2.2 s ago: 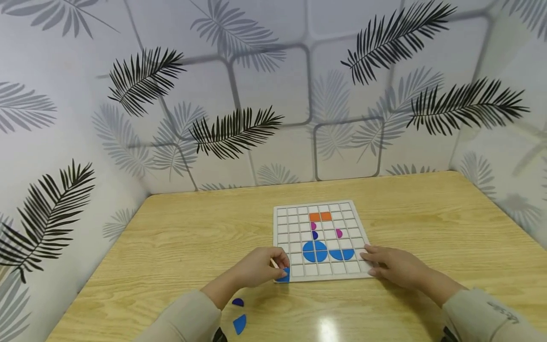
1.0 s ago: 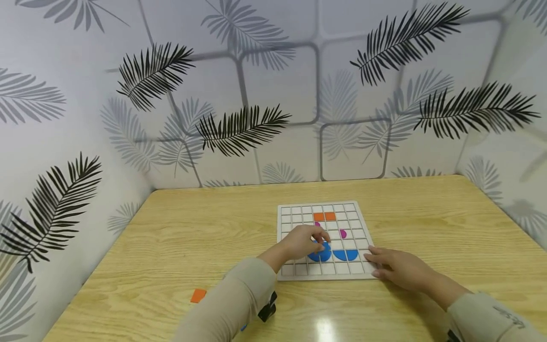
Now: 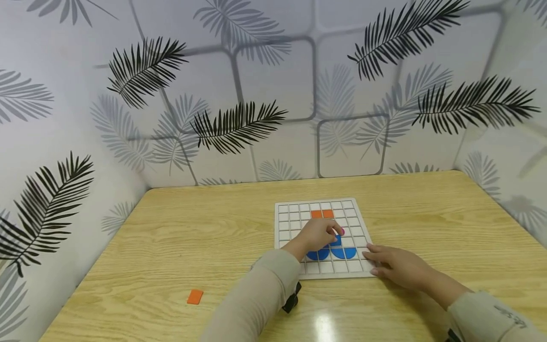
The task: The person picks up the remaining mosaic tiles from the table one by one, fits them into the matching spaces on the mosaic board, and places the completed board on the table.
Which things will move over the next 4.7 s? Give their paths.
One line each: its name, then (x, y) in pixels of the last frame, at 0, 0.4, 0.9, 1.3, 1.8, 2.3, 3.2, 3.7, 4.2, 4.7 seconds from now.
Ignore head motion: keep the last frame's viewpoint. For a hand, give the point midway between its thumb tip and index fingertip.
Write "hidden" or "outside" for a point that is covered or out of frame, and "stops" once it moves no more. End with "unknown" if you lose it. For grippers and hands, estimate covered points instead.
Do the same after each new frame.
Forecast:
left hand: (335, 231) (335, 234) (336, 235) (336, 235) (334, 236) (336, 237) (336, 234) (330, 233) (320, 241) (305, 251)

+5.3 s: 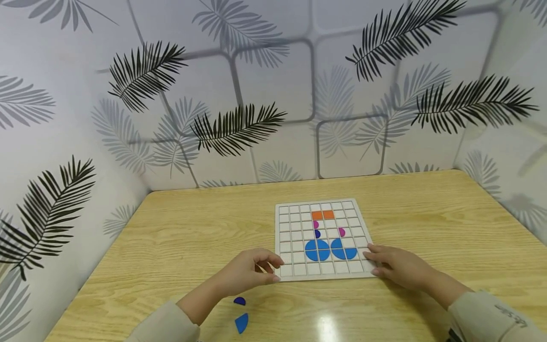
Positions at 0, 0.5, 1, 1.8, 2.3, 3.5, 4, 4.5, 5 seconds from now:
blue quarter-circle tile: (242, 323) (242, 323) (242, 323) (243, 321) (243, 321) (246, 307) (267, 299) (294, 280) (314, 255)
left hand: (283, 264) (266, 287) (255, 297) (252, 309) (251, 310) (256, 289) (273, 285) (296, 268) (315, 245)

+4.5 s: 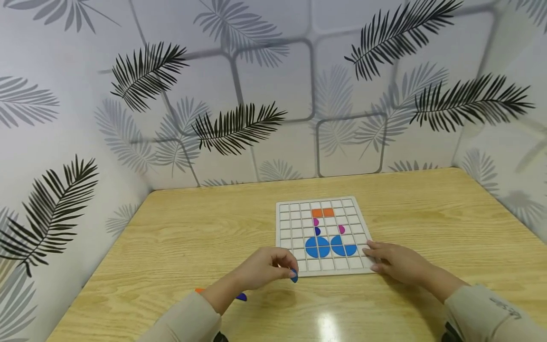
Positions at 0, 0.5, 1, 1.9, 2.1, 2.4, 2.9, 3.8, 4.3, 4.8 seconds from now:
blue quarter-circle tile: (294, 276) (314, 251) (327, 239) (346, 238) (347, 238) stops
left hand: (296, 264) (315, 242) (324, 230) (340, 229) (342, 229) stops

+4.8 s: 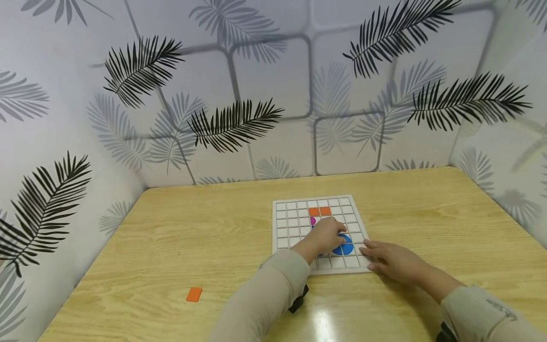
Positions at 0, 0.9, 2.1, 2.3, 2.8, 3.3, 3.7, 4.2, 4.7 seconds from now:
left hand: (342, 230) (316, 226) (273, 251) (266, 255) (250, 264) (245, 276) (244, 283) (243, 287) (242, 289)

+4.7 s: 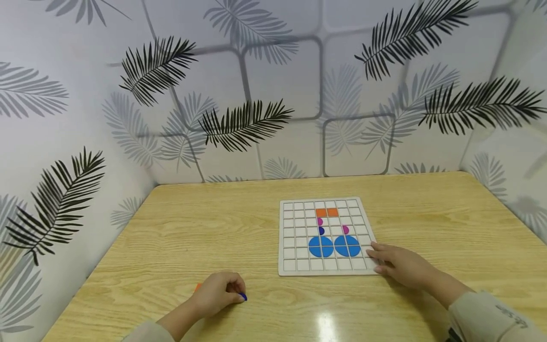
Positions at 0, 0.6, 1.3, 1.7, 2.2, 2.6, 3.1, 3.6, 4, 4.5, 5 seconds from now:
dark blue semicircle tile: (244, 296) (255, 287) (293, 252) (307, 241) (325, 228) (335, 222) (342, 220) stops
left hand: (249, 287) (258, 279) (292, 247) (308, 233) (323, 222) (332, 216) (339, 213) (341, 214) stops

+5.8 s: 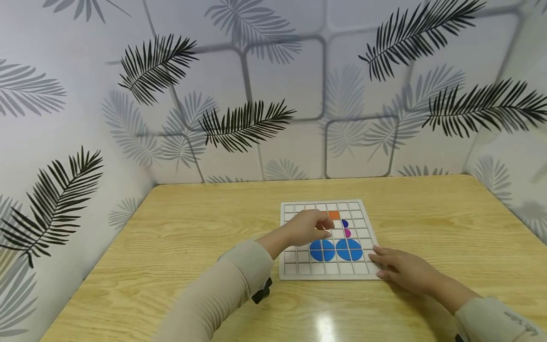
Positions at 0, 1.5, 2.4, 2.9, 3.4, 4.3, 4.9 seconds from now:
orange square tile: (201, 293) (201, 293) (201, 293) (202, 293) (200, 294) (207, 295) (256, 255)
left hand: (329, 228) (233, 269) (211, 281) (210, 283) (209, 285) (218, 278) (257, 244)

